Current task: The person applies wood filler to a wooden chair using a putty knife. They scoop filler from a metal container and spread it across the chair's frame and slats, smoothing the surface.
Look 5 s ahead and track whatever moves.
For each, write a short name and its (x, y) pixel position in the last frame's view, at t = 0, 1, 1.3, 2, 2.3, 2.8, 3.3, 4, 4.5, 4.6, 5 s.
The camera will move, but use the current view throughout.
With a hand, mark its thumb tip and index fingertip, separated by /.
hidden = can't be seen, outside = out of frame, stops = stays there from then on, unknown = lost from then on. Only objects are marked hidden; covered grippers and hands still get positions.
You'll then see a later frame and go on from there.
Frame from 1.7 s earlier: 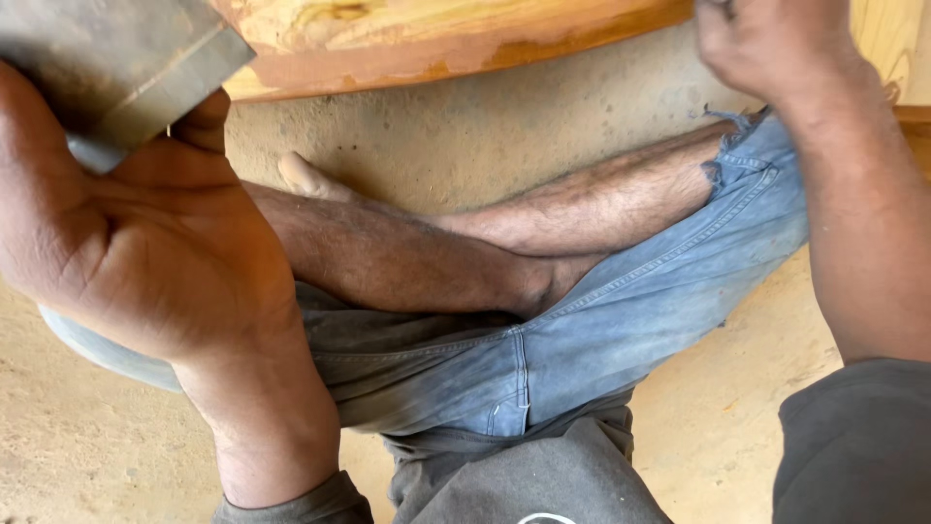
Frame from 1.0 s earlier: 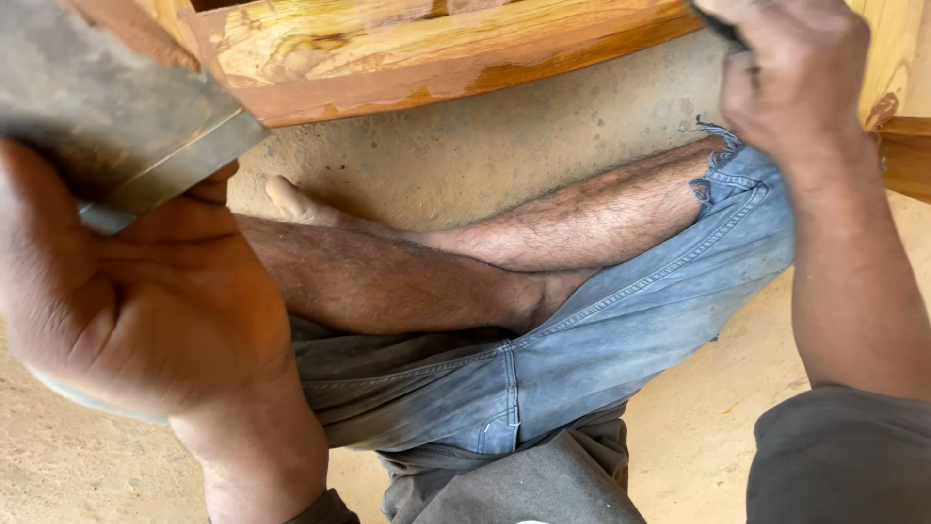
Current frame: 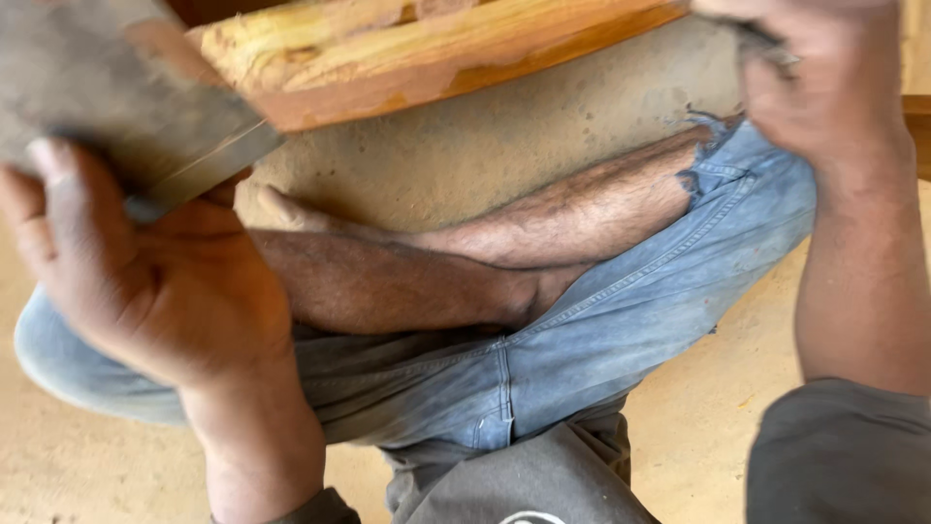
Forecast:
large metal filler plate: hidden (359, 71) (293, 67) (316, 86) (329, 90) (335, 96) (323, 114) (239, 97) (245, 113) (242, 116) (229, 100)
small putty knife: (756, 36) (639, 69) outside (685, 5) (661, 11) outside outside outside (698, 4) (623, 64) outside
right hand: (750, 35)/(711, 22) (659, 66)/(625, 64) (792, 22)/outside (791, 8)/outside (692, 42)/outside outside (581, 51)/(551, 10) outside (707, 26)/outside (651, 80)/(632, 38) outside

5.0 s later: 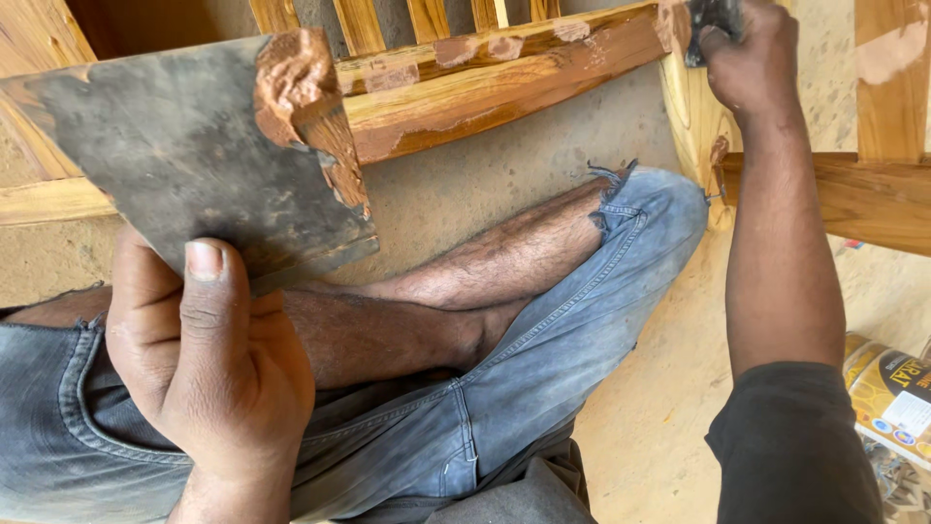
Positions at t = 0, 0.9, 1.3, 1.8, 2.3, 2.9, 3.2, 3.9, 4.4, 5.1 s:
large metal filler plate: (204, 157) (197, 188) (145, 235) (75, 174) outside outside outside outside outside outside
small putty knife: (704, 29) (671, 49) (628, 62) (393, 120) (675, 125) (579, 106) (576, 85) (518, 123) (529, 92) (449, 117)
left hand: (197, 261)/(215, 216) (148, 286)/(154, 233) (12, 289)/(6, 222) outside outside outside outside outside outside outside
right hand: (711, 35)/(705, 11) (670, 55)/(668, 41) (622, 64)/(619, 39) (406, 115)/(403, 90) (681, 125)/(678, 93) (585, 113)/(590, 97) (584, 95)/(597, 57) (547, 140)/(524, 118) (548, 100)/(532, 81) (463, 150)/(443, 115)

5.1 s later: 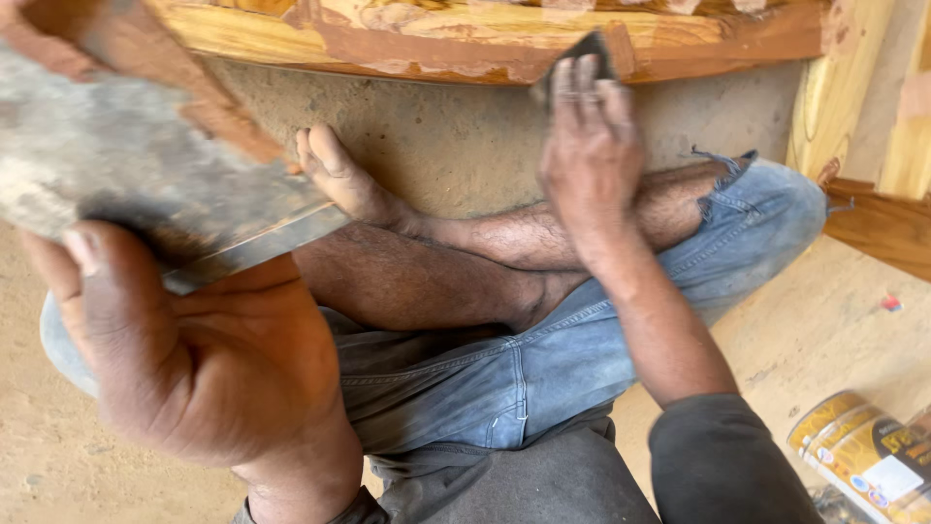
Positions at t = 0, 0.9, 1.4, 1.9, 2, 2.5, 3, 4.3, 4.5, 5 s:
large metal filler plate: (138, 138) (133, 139) (31, 114) (69, 117) (60, 116) (67, 125) (93, 137) (30, 121) (5, 123) (69, 126)
small putty knife: (579, 67) (631, 35) (397, 3) (722, 66) (672, 59) (522, 48) (630, 48) (375, 27) (425, 75) (344, 34)
left hand: (103, 265)/(84, 198) (90, 267)/(89, 204) (28, 250)/(23, 153) (71, 257)/(70, 179) (63, 251)/(71, 178) (64, 245)/(58, 170) (57, 242)/(53, 167) (25, 228)/(22, 153) (11, 236)/outside (33, 217)/(23, 145)
right hand: (580, 107)/(575, 63) (631, 47)/(623, 51) (421, 15)/outside (719, 67)/(711, 36) (673, 62)/(666, 26) (538, 60)/(524, 32) (638, 70)/(615, 50) (420, 30)/(386, 13) (460, 89)/(413, 82) (396, 20)/(344, 27)

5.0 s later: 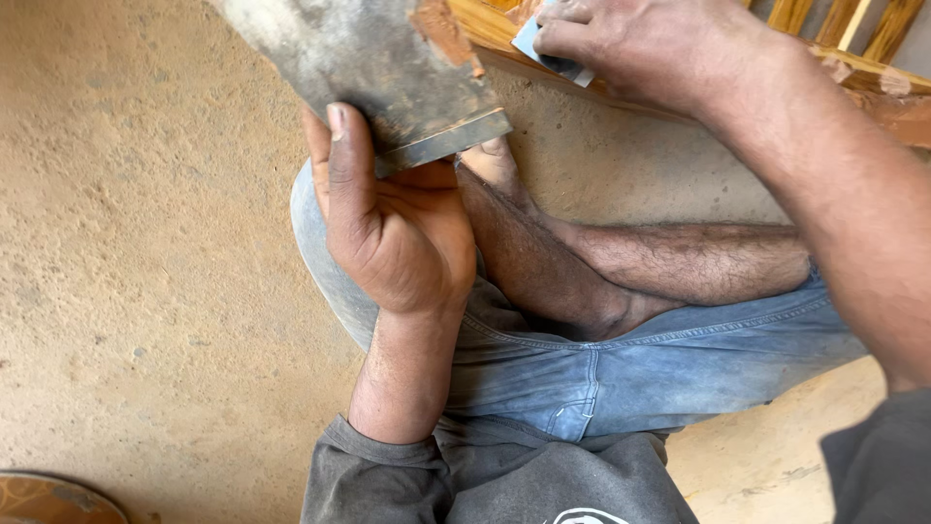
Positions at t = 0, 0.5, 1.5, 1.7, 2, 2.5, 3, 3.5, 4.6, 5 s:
large metal filler plate: (381, 65) (387, 80) (363, 33) (348, 28) (282, 269) (730, 312) outside (96, 10) (150, 12) (145, 16)
small putty knife: (547, 44) (585, 56) (843, 117) outside outside (805, 33) outside (514, 21) (518, 13) outside
left hand: (337, 125)/(341, 72) (328, 130)/(329, 79) (322, 84)/(308, 8) (321, 99)/(316, 20) (285, 366)/(271, 298) (661, 343)/(684, 293) (114, 39)/outside (112, 96)/(135, 50) (156, 95)/(173, 48) (142, 87)/(156, 37)
right hand: (595, 42)/(549, 38) (631, 67)/(586, 63) (833, 133)/(859, 98) outside outside (792, 48)/(786, 24) (583, 22)/(572, 1) (541, 25)/(523, 2) (535, 30)/(507, 16) outside

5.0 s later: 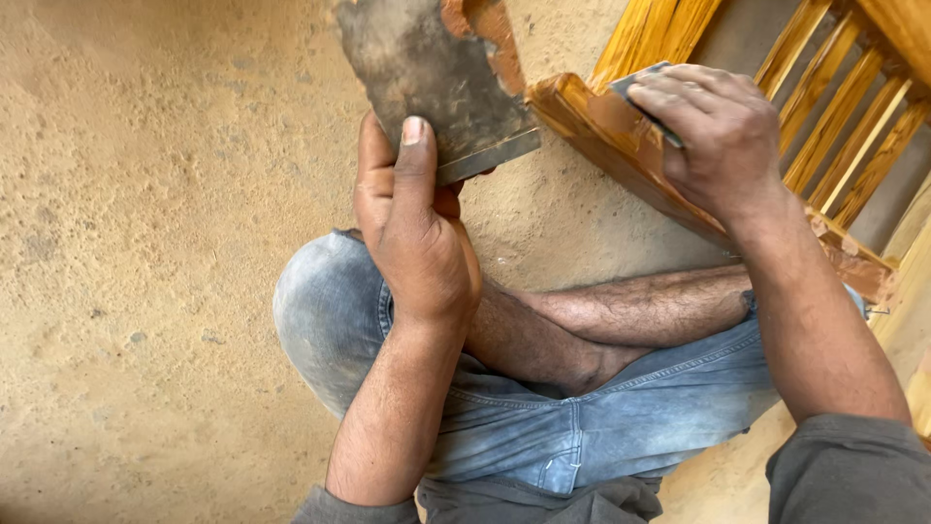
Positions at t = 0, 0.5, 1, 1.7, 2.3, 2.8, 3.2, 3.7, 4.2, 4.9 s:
large metal filler plate: (436, 80) (464, 82) (449, 76) (469, 94) (520, 91) (549, 93) (597, 89) (611, 134) (624, 138) (656, 141)
small putty knife: (644, 99) (691, 134) (673, 172) (669, 147) (685, 177) (715, 184) (752, 159) (714, 161) (661, 156) (693, 159)
left hand: (411, 129)/(424, 93) (423, 114)/(442, 84) (426, 121)/(441, 85) (434, 128)/(450, 88) (490, 116)/(508, 71) (527, 121)/(540, 75) (565, 79)/(604, 63) (553, 136)/(590, 122) (570, 135)/(610, 121) (635, 151)/(655, 131)
right hand: (663, 108)/(637, 110) (702, 128)/(676, 134) (697, 184)/(665, 175) (706, 165)/(653, 159) (707, 179)/(699, 161) (752, 178)/(718, 172) (787, 154)/(746, 146) (752, 155)/(715, 148) (686, 165)/(662, 159) (719, 168)/(682, 160)

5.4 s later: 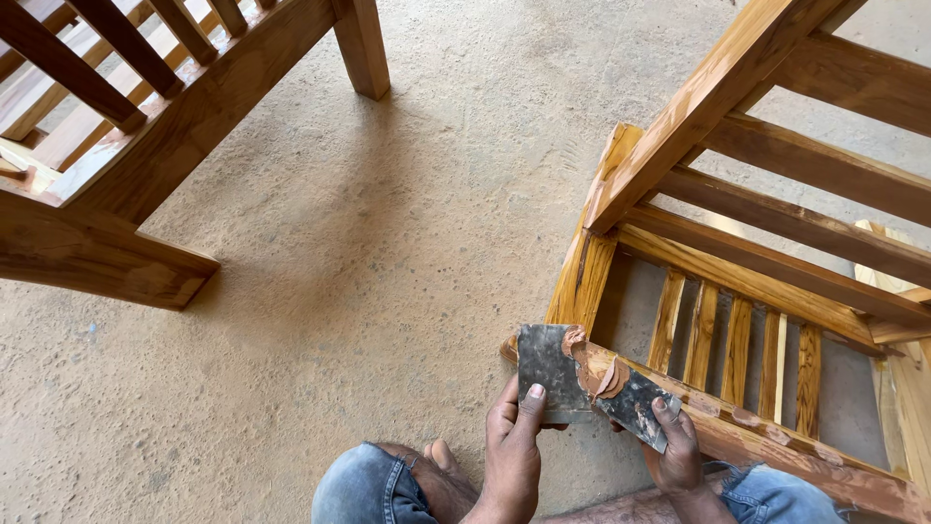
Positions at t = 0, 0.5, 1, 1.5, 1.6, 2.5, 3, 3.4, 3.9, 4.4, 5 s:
large metal filler plate: (554, 373) (541, 379) (526, 365) (544, 371) (554, 376) (573, 384) (567, 382) (563, 383) (555, 385) (529, 364) (459, 350)
small putty knife: (634, 400) (634, 407) (678, 397) (712, 395) (712, 401) (630, 390) (622, 408) (610, 411) (599, 412) (684, 390) (660, 379)
left hand: (538, 384)/(559, 374) (518, 380)/(541, 370) (506, 372)/(526, 362) (530, 379)/(545, 369) (536, 381)/(549, 371) (558, 382)/(562, 370) (551, 384)/(558, 371) (548, 379)/(556, 370) (541, 374)/(551, 372) (511, 360)/(530, 361) (429, 358)/(444, 337)
right hand: (661, 400)/(633, 391) (660, 406)/(637, 393) (667, 416)/(669, 386) (723, 409)/(745, 414) (724, 408)/(757, 418) (647, 414)/(630, 380) (637, 421)/(612, 389) (631, 430)/(600, 400) (620, 439)/(588, 416) (695, 406)/(690, 383) (675, 376)/(680, 360)

